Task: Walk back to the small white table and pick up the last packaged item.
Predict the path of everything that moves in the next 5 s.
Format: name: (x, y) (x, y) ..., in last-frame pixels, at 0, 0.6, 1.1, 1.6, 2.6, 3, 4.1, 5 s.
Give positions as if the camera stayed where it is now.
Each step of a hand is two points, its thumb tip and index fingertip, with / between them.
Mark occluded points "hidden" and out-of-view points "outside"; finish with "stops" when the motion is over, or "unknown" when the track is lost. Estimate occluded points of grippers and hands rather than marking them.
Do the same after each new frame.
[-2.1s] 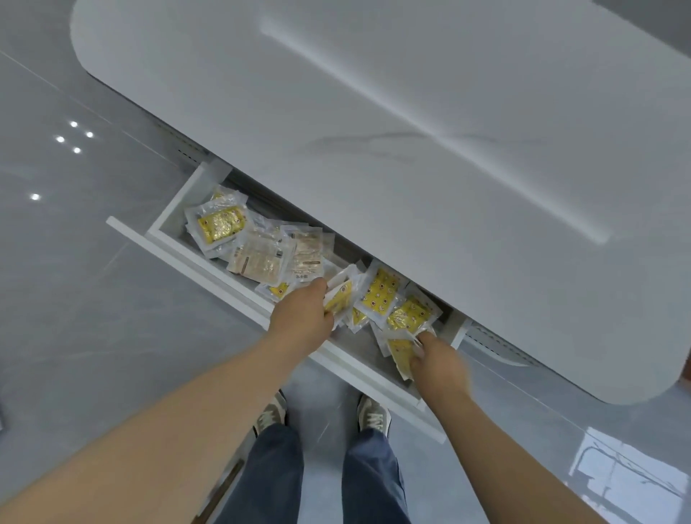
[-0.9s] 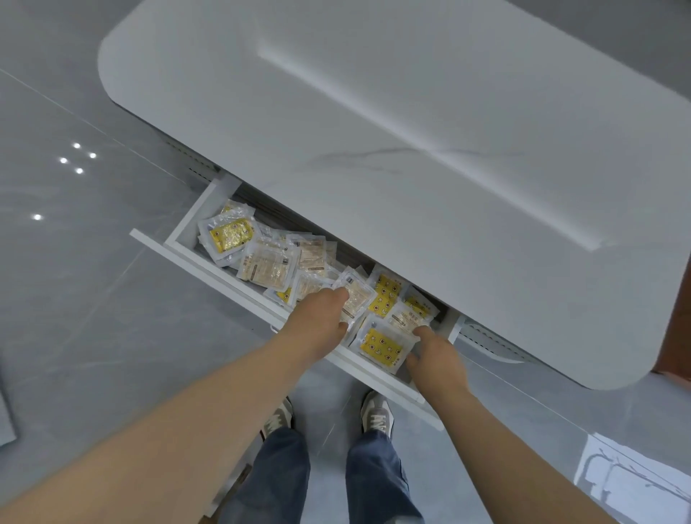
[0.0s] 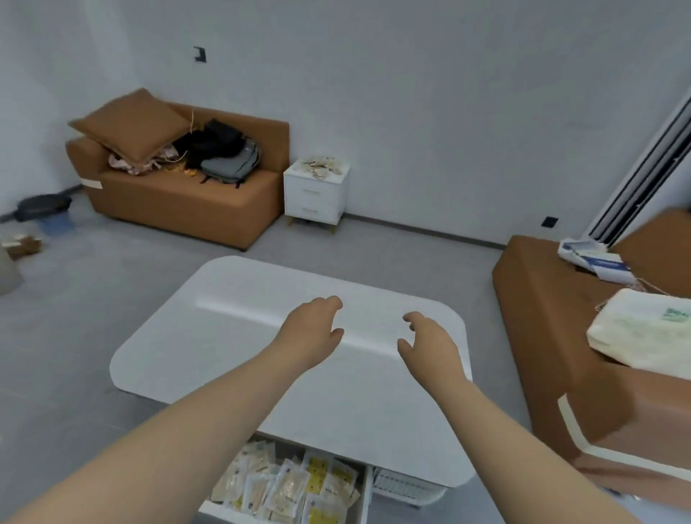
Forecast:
left hand: (341, 322)/(338, 300) outside outside outside (603, 88)/(597, 78) (557, 83)/(551, 74) (417, 72)/(412, 67) (348, 75)/(344, 73)
right hand: (405, 336)/(407, 311) outside outside outside (626, 84)/(628, 72) (576, 79)/(575, 69) (432, 71)/(427, 64) (361, 79)/(357, 75)

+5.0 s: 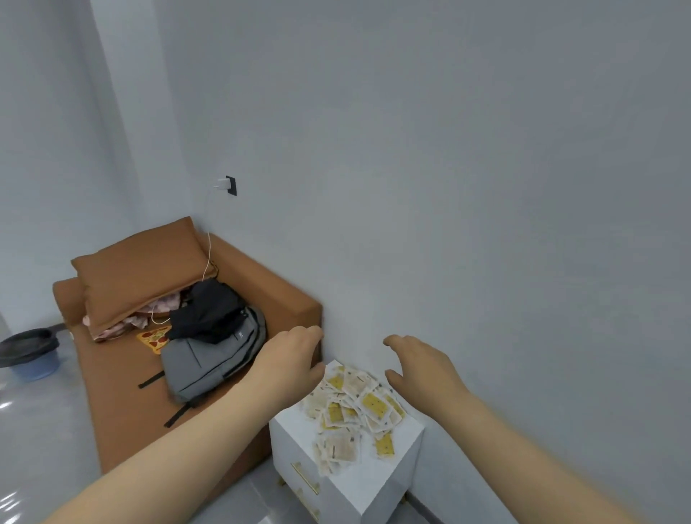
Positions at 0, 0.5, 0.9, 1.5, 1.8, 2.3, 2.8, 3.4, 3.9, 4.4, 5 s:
bunch of white and beige snack packets: (355, 385) (355, 385) (355, 385) (355, 385) (355, 385) (355, 385) (355, 385) (361, 384) (358, 381) (357, 386) (352, 363)
bunch of yellow and beige snack packets: (376, 406) (376, 406) (376, 406) (376, 406) (376, 406) (376, 406) (376, 406) (374, 407) (376, 404) (375, 402) (379, 380)
left hand: (323, 356)/(319, 338) (317, 311)/(319, 301) (341, 298)/(340, 293) (338, 347)/(339, 343) (331, 373)/(332, 371) (335, 397)/(335, 392) (356, 389)/(350, 373) (355, 393)/(352, 371) (350, 387)/(349, 377) (355, 393)/(352, 384) (348, 367)/(347, 357)
right hand: (387, 363)/(384, 337) (365, 327)/(369, 311) (382, 313)/(384, 303) (377, 360)/(382, 355) (370, 384)/(376, 380) (372, 410)/(382, 406) (372, 405)/(392, 406) (370, 408)/(394, 409) (376, 402)/(386, 402) (376, 401)/(382, 400) (380, 378)/(385, 377)

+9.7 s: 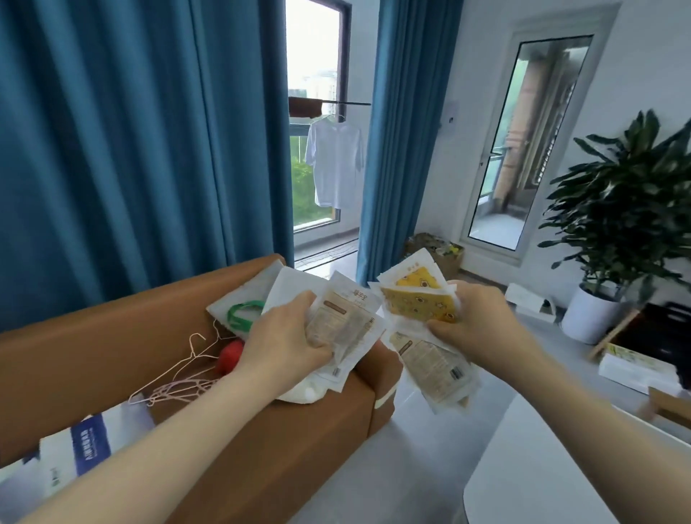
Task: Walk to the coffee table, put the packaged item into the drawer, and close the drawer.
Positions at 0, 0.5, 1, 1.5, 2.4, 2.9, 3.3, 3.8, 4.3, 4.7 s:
bunch of white and beige snack packets: (343, 325) (408, 315) (418, 288) (455, 277) (515, 262) (550, 268) (589, 271) (624, 271) (670, 291) outside
bunch of yellow and beige snack packets: (423, 322) (467, 320) (467, 302) (490, 298) (541, 280) (572, 290) (606, 295) (628, 299) (665, 315) outside
left hand: (335, 344)/(326, 313) (402, 325)/(395, 308) (413, 292)/(412, 282) (451, 283)/(449, 275) (508, 264)/(509, 259) (542, 268)/(546, 264) (579, 270)/(586, 266) (615, 270)/(626, 268) (659, 289)/(676, 290) outside
right hand: (431, 322)/(426, 303) (472, 318)/(471, 314) (472, 303)/(473, 298) (493, 298)/(494, 294) (542, 281)/(546, 278) (574, 291)/(577, 290) (612, 299)/(611, 295) (632, 300)/(632, 301) (665, 317)/(668, 314) outside

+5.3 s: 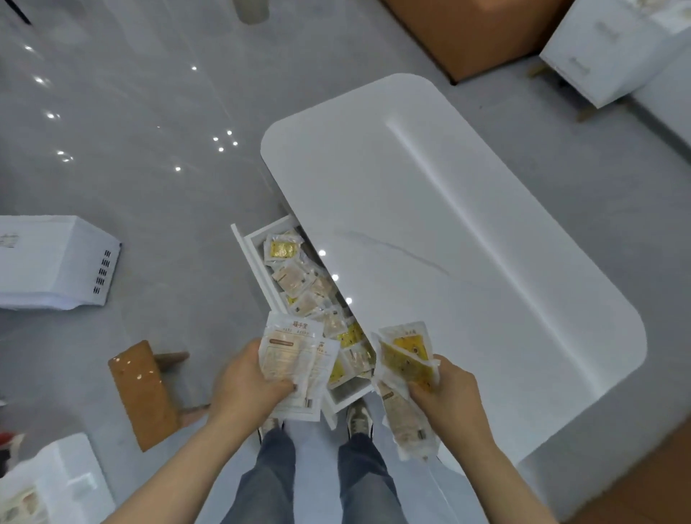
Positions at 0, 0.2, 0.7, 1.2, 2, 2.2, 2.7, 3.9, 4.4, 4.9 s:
bunch of white and beige snack packets: (298, 361) (289, 342) (292, 343) (293, 336) (293, 326) (290, 322) (288, 295) (292, 267) stops
bunch of yellow and beige snack packets: (406, 377) (387, 370) (361, 365) (350, 352) (352, 354) (347, 348) (338, 343) stops
left hand: (294, 381)/(283, 347) (285, 355)/(280, 333) (288, 357)/(285, 337) (291, 349)/(288, 333) (293, 338)/(287, 322) (290, 335)/(285, 319) (292, 306)/(283, 297) (291, 286)/(285, 274) (284, 313)/(291, 296) (376, 337)/(409, 286)
right hand: (407, 375)/(412, 379) (386, 371)/(385, 360) (353, 362)/(355, 356) (342, 349)/(343, 344) (347, 345)/(346, 342) (338, 337)/(340, 335) (326, 324)/(334, 312) (314, 313)/(319, 302) (328, 313)/(331, 300) (456, 389)/(468, 345)

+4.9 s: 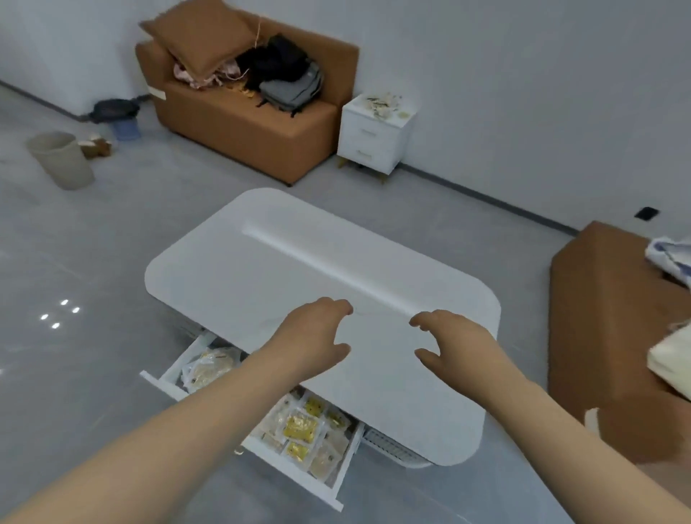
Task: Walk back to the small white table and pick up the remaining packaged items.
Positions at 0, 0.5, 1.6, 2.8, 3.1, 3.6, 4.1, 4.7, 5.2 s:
left hand: (355, 338)/(356, 298) outside outside outside outside (656, 27)/(656, 12) (558, 12)/(557, 1) (495, 12)/(492, 4) (440, 20)/(437, 15)
right hand: (416, 341)/(407, 314) outside outside outside outside (686, 20)/(680, 10) (588, 8)/(580, 0) (519, 8)/(513, 3) (465, 22)/(459, 19)

